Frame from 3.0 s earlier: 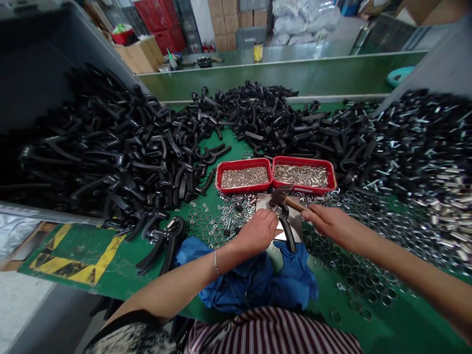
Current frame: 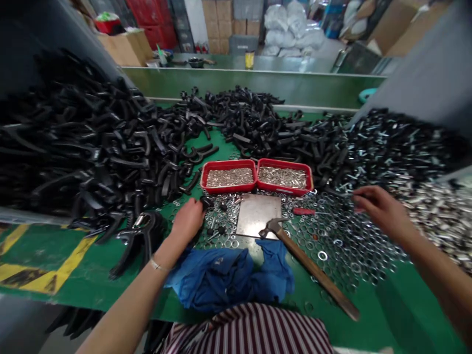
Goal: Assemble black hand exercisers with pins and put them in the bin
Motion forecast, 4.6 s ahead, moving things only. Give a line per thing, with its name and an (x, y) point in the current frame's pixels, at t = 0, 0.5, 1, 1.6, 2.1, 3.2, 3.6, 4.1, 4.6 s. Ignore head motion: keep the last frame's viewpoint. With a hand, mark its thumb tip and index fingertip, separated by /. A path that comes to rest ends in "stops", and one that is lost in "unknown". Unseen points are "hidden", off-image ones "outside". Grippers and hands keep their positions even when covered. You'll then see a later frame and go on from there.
black exerciser handle with spring mount: (202, 204) (205, 203) (226, 212) (257, 204) (244, 206) (269, 225) (254, 210) (265, 228) (250, 214)
silver metal spring: hidden hidden (391, 215) (284, 208) (275, 213) (277, 205) (279, 209) (272, 208) (252, 193)
left hand: (204, 210)/(202, 210) (213, 207)/(209, 206) (241, 210)/(239, 211) (275, 208)/(276, 207) (263, 210)/(263, 208) (279, 233)/(281, 241) (259, 216)/(258, 200) (275, 215)/(274, 217) (262, 197)/(261, 203)
right hand: (358, 198)/(356, 191) (395, 229)/(391, 227) (387, 218)/(391, 221) (287, 216)/(286, 213) (277, 211)/(275, 212) (277, 205)/(279, 201) (276, 209)/(280, 206) (278, 205)/(275, 202) (297, 235)/(296, 238)

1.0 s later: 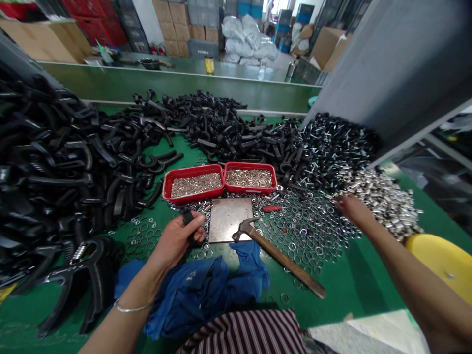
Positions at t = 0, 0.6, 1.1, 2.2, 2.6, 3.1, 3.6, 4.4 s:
black exerciser handle with spring mount: (189, 222) (222, 209) (210, 213) (235, 228) (220, 215) (231, 232) (216, 220) (219, 219)
silver metal spring: (338, 201) (249, 209) (241, 215) (242, 207) (244, 210) (237, 211) (216, 198) (211, 209)
left hand: (206, 218)/(205, 219) (240, 210)/(242, 209) (229, 214)/(229, 211) (244, 234)/(248, 242) (226, 221)/(225, 205) (239, 218)/(241, 219) (226, 201)/(227, 207) (219, 206)/(225, 206)
right hand: (335, 204)/(339, 205) (252, 216)/(251, 213) (242, 213)/(242, 214) (241, 207)/(243, 203) (241, 211)/(246, 207) (241, 207)/(240, 204) (266, 232)/(266, 235) (234, 216)/(235, 213)

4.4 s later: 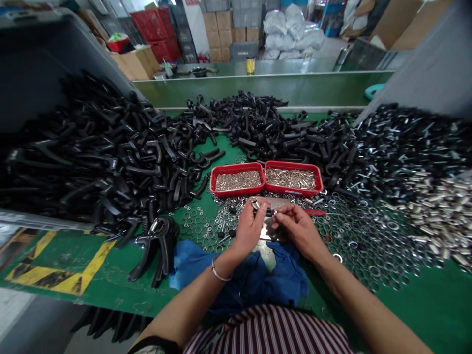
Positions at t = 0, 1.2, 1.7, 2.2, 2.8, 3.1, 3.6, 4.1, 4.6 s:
black exerciser handle with spring mount: (264, 216) (250, 214) (263, 223) (259, 224) (266, 227) (265, 227) (268, 225) (261, 221) (262, 228)
silver metal spring: (256, 206) (235, 193) (254, 199) (247, 199) (256, 200) (257, 201) (268, 204) (259, 205) (261, 212)
black adjusting knob screw: hidden hidden hidden hidden (281, 211) (280, 215) (280, 220) (272, 221) (272, 223)
left hand: (265, 204)/(269, 204) (247, 192)/(252, 198) (266, 200)/(268, 207) (259, 198)/(260, 204) (265, 200)/(270, 204) (267, 201)/(271, 206) (276, 206)/(274, 212) (265, 208)/(266, 212) (268, 212)/(270, 214)
right hand: (278, 215)/(277, 212) (374, 207)/(368, 205) (388, 206)/(383, 205) unknown

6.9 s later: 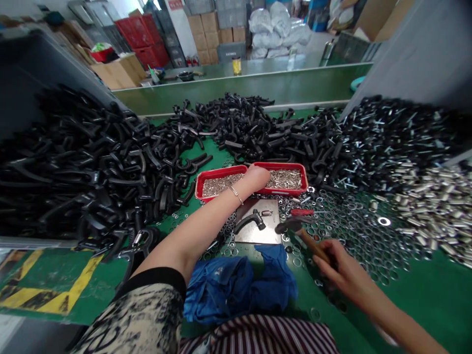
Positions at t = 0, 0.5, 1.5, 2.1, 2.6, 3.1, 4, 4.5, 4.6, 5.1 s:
wooden-handled claw hammer: (321, 256) (327, 259) (313, 255) (299, 239) stops
black exerciser handle with spring mount: (250, 220) (250, 220) (256, 222) (256, 218) (270, 244) (283, 253) (289, 255) (276, 249) (277, 252) (273, 252)
black hooked exerciser handle: (201, 164) (201, 164) (201, 164) (201, 164) (201, 164) (206, 160) (267, 236) (257, 224) stops
silver metal spring: (266, 212) (266, 212) (265, 214) (264, 214) (280, 226) (283, 223) (280, 230) (267, 229) (266, 232) hidden
left hand: (265, 179)/(265, 181) (265, 174)/(267, 173) (261, 213)/(257, 212) (264, 228)/(250, 203) (232, 189)/(236, 186) (206, 164)/(206, 163) (269, 245)/(268, 230) (263, 220)/(264, 229) (264, 221)/(265, 230) (263, 230)/(261, 226)
right hand: (316, 261)/(317, 255) (316, 248)/(320, 244) (302, 242)/(299, 233) (288, 228)/(279, 210) (270, 228)/(263, 229) (281, 220)/(271, 222) (287, 223)/(278, 230) (268, 219)/(276, 228) (267, 223)/(275, 231) (267, 227)/(271, 236)

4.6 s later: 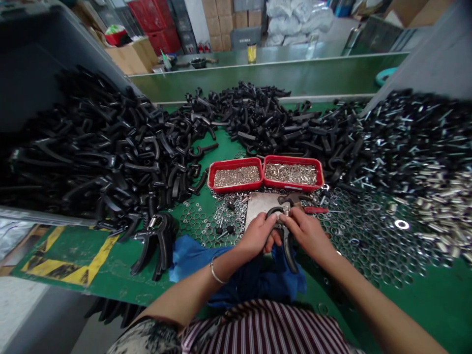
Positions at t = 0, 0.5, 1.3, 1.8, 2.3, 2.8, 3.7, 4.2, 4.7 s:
wooden-handled claw hammer: (314, 239) (314, 239) (314, 239) (314, 239) (314, 239) (314, 239) (314, 239) (314, 239) (317, 228)
black exerciser handle with spring mount: (288, 246) (284, 245) (266, 230) (267, 228) (267, 228) (267, 228) (274, 227) stops
black hooked exerciser handle: (270, 216) (270, 217) (266, 211) (260, 213) (260, 213) (260, 213) (266, 209) stops
left hand: (279, 214)/(278, 223) (277, 223)/(274, 219) (277, 219)/(265, 210) (280, 168)/(277, 172) (283, 166)/(280, 166) (255, 213)/(256, 213) (274, 224)/(271, 218) (268, 229)/(272, 215) (269, 229)/(272, 218)
right hand: (281, 216)/(288, 225) (282, 220)/(285, 229) (292, 181)/(291, 181) (286, 170)/(288, 171) (286, 170)/(286, 172) (287, 166)/(282, 165) (282, 201)/(284, 205) (283, 209)/(285, 209) (306, 220)/(308, 211)

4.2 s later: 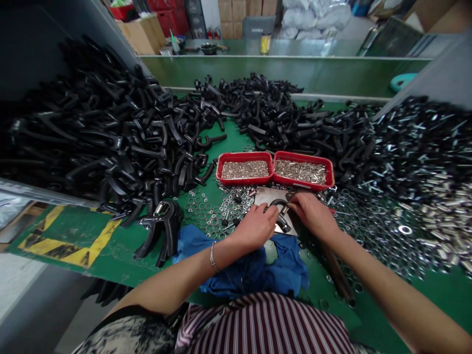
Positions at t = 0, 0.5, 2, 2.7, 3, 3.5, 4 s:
wooden-handled claw hammer: (324, 249) (331, 227) (317, 258) (317, 258) (317, 258) (317, 258) (336, 275)
black exerciser handle with spring mount: (279, 225) (281, 225) (267, 229) (267, 230) (268, 231) (268, 224) (265, 221)
black hooked exerciser handle: (273, 206) (275, 206) (283, 223) (282, 222) (283, 224) (280, 217) (284, 220)
red-handled screwdriver: hidden hidden (300, 193) (300, 196) (283, 194) (367, 195) (359, 205)
left hand: (277, 225)/(281, 211) (277, 225)/(280, 214) (274, 219)/(272, 205) (273, 219)/(271, 206) (275, 223)/(271, 207) (266, 227)/(265, 218) (273, 229)/(265, 223)
right hand: (293, 207)/(294, 206) (316, 219)/(319, 210) (289, 194)/(293, 196) (289, 199)/(294, 200) (275, 200)/(280, 199) (352, 200)/(358, 205) (323, 256)/(327, 243)

